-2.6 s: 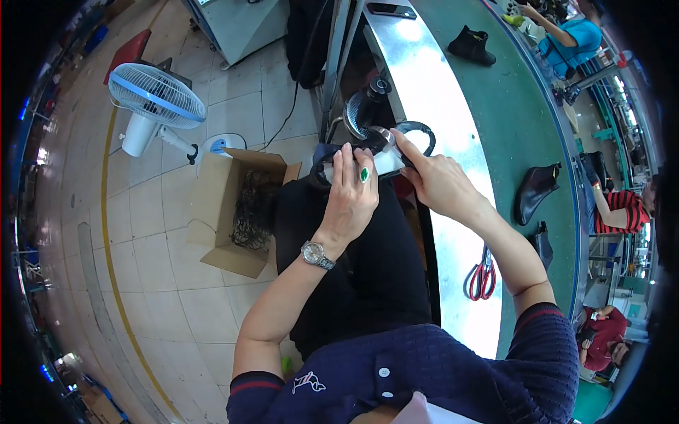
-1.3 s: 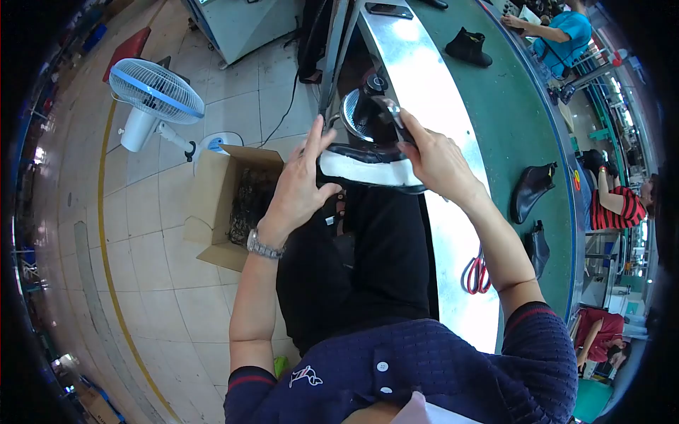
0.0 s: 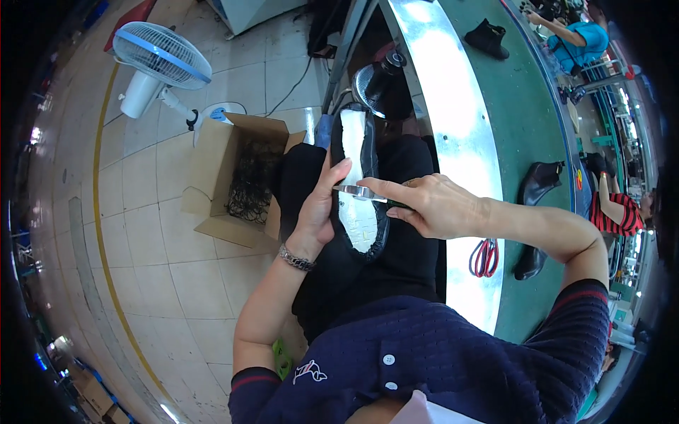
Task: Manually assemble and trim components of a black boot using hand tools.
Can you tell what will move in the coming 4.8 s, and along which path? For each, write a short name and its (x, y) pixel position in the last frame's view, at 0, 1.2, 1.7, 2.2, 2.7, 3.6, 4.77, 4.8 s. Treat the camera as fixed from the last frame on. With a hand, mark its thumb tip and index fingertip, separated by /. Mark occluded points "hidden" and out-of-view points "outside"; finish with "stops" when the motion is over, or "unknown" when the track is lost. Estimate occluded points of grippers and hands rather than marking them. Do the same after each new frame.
black ankle boot with white insole: (358, 180) (353, 187) (360, 184) (362, 185) (357, 188) (355, 188) (379, 227) (380, 227)
green-handled lasting pliers: (380, 197) (364, 170) (381, 213) (360, 194) (362, 193) (348, 164) (421, 267) (421, 267)
left hand: (339, 160)/(351, 146) (357, 197)/(346, 156) (322, 189)/(343, 165) (353, 202)/(347, 172) (327, 204)/(355, 188) (369, 238)/(368, 215) (377, 209)/(359, 182) (380, 208)/(362, 185)
right hand: (394, 213)/(360, 179) (376, 184)/(345, 147) (411, 204)/(354, 216) (389, 205)/(339, 182) (377, 208)/(342, 177) (374, 183)/(337, 139) (409, 252)/(403, 277) (409, 252)/(405, 279)

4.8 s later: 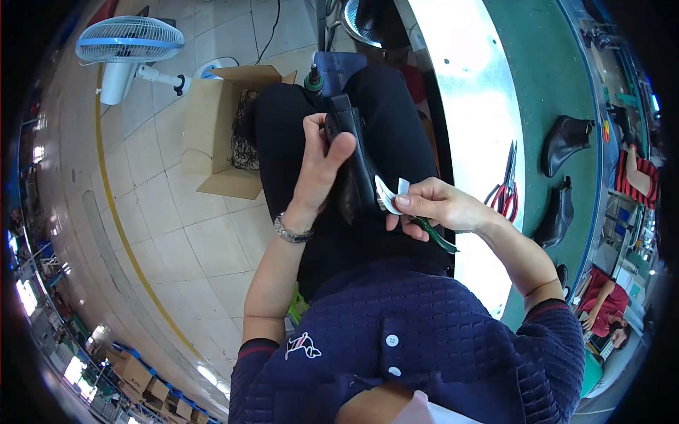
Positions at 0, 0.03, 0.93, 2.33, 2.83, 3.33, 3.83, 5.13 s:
black ankle boot with white insole: (352, 164) (353, 165) (349, 167) (383, 217) (349, 209) (515, 106) (550, 128) (550, 128)
black ankle boot with white insole: outside outside outside outside outside outside outside (395, 124)
green-handled lasting pliers: (412, 214) (412, 215) (392, 194) (475, 167) (497, 156) stops
left hand: (350, 142)/(336, 113) (353, 141)/(339, 116) (352, 125)/(349, 131) (330, 140)/(385, 175) (321, 88)/(392, 162) (286, 86)/(328, 82) (253, 98)/(282, 94) (402, 186)/(380, 84)
right hand: (396, 195)/(393, 225) (396, 195)/(395, 228) (375, 196)/(408, 220) (467, 174)/(473, 176) (435, 213)/(432, 145) (510, 147)/(503, 139) (516, 47)/(520, 44) (452, 36)/(467, 74)

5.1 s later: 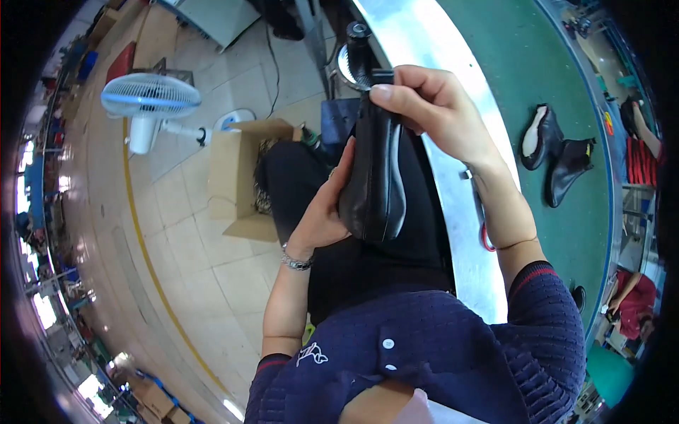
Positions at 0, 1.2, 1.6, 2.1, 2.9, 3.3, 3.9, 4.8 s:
black ankle boot with white insole: (373, 170) (307, 179) (324, 169) (337, 171) (338, 173) (332, 174) (331, 174) (308, 172)
green-handled lasting pliers: (469, 177) (484, 180) (371, 122) (315, 128) (316, 125) (320, 120) (305, 98) (453, 151)
black zip tie: hidden (279, 152) (291, 140) (307, 143) (310, 145) (309, 148) (311, 145) (286, 146)
left hand: (379, 223)/(350, 139) (297, 155)/(297, 148) (306, 146)/(304, 139) (312, 144)/(289, 134) (292, 115)/(299, 103) (291, 112)/(302, 103) (291, 115)/(300, 101) (278, 151)/(276, 136)
right hand: (377, 92)/(404, 118) (487, 158)/(473, 155) (395, 143)/(389, 111) (352, 143)/(342, 108) (339, 150)/(331, 116) (357, 140)/(333, 106) (341, 128)/(310, 86) (464, 174)/(478, 153)

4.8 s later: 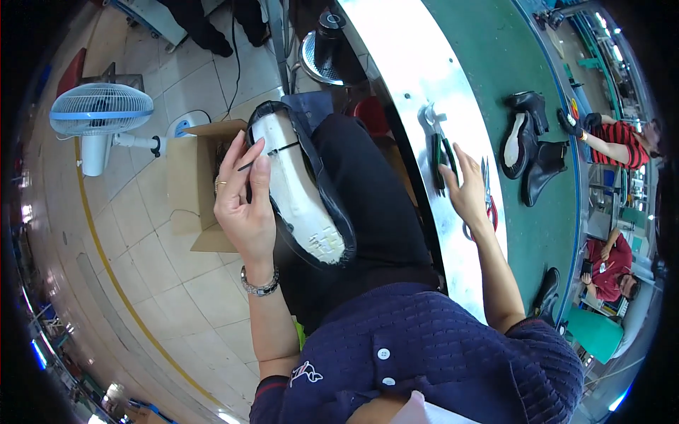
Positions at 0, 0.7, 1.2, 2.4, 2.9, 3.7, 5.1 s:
black ankle boot with white insole: (300, 182) (302, 187) (306, 185) (316, 174) (337, 88) (340, 96) (334, 96)
green-handled lasting pliers: (439, 146) (442, 150) (442, 150) (442, 150) (440, 132) (401, 96) (394, 71)
red-handled scissors: (488, 201) (476, 220) (346, 230) (478, 199) stops
black zip tie: (272, 153) (277, 146) (284, 142) hidden hidden hidden hidden
left hand: (264, 159)/(259, 141) (260, 146)/(256, 137) (269, 150)/(269, 149) (315, 169)/(310, 130) (346, 61)/(337, 57) (350, 120)/(332, 68) (347, 108)/(341, 77)
right hand: (449, 168)/(461, 146) (475, 232)/(479, 226) (392, 208)/(358, 246) (476, 201)/(487, 193) (434, 140)/(437, 126) (391, 111)/(376, 76) (390, 80)/(382, 44)

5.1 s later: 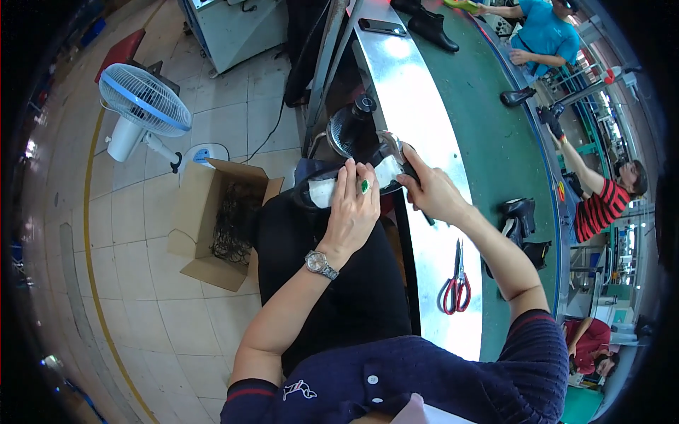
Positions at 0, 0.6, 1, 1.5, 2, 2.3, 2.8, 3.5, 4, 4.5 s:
black ankle boot with white insole: (355, 180) (359, 177) (352, 180) (355, 179) (353, 179) (347, 182) (346, 199) (302, 239) (312, 243) (318, 241)
green-handled lasting pliers: (407, 170) (392, 173) (384, 209) (383, 159) (370, 167) (362, 172) (366, 192) (324, 257) (315, 255) (335, 256)
left hand: (363, 192)/(365, 166) (358, 183)/(356, 160) (347, 178)/(336, 134) (336, 202)/(342, 166) (338, 200)/(341, 177) (333, 208)/(316, 158) (315, 216)/(308, 143) (279, 245)/(274, 252) (294, 262)/(285, 247) (300, 225)/(301, 202)
right hand: (403, 175)/(401, 143) (398, 187)/(394, 147) (377, 213)/(368, 189) (388, 192)/(380, 149) (375, 192)/(369, 145) (365, 193)/(363, 144) (373, 201)/(367, 166) (342, 270)/(319, 231) (345, 264)/(309, 238) (358, 262)/(324, 238)

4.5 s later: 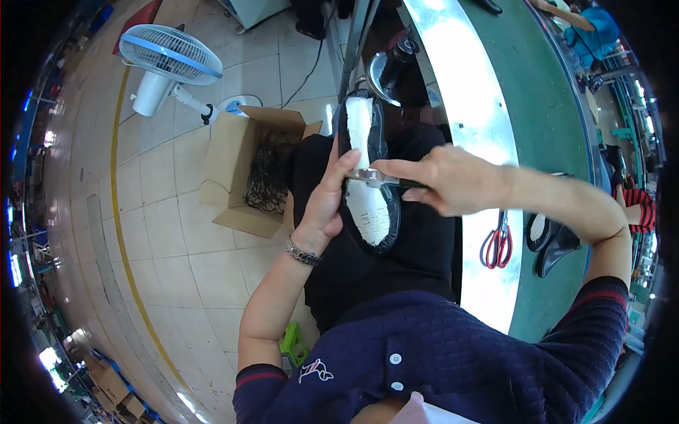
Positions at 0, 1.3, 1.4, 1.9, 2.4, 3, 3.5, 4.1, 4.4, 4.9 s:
black ankle boot with white insole: (366, 172) (358, 173) (361, 175) (366, 174) (367, 174) (368, 172) (363, 168) (382, 177) (395, 209) (398, 225)
green-handled lasting pliers: (390, 180) (356, 168) (366, 177) (394, 200) (366, 180) (368, 211) (350, 212) (467, 208) (451, 249) (442, 266)
left hand: (348, 151)/(346, 132) (350, 192)/(348, 157) (332, 190)/(352, 164) (335, 184)/(351, 164) (363, 198)/(348, 163) (383, 230)/(383, 205) (382, 233)/(379, 206) (396, 216)/(361, 143) (395, 263)/(361, 169) (407, 198)/(391, 189)
right hand: (412, 193)/(376, 164) (380, 179)/(343, 142) (385, 190)/(351, 154) (420, 188)/(363, 207) (380, 184)/(335, 166) (401, 208)/(343, 197) (402, 206)/(347, 179) (473, 202)/(453, 204) (443, 252)/(433, 255) (426, 253)/(441, 283)

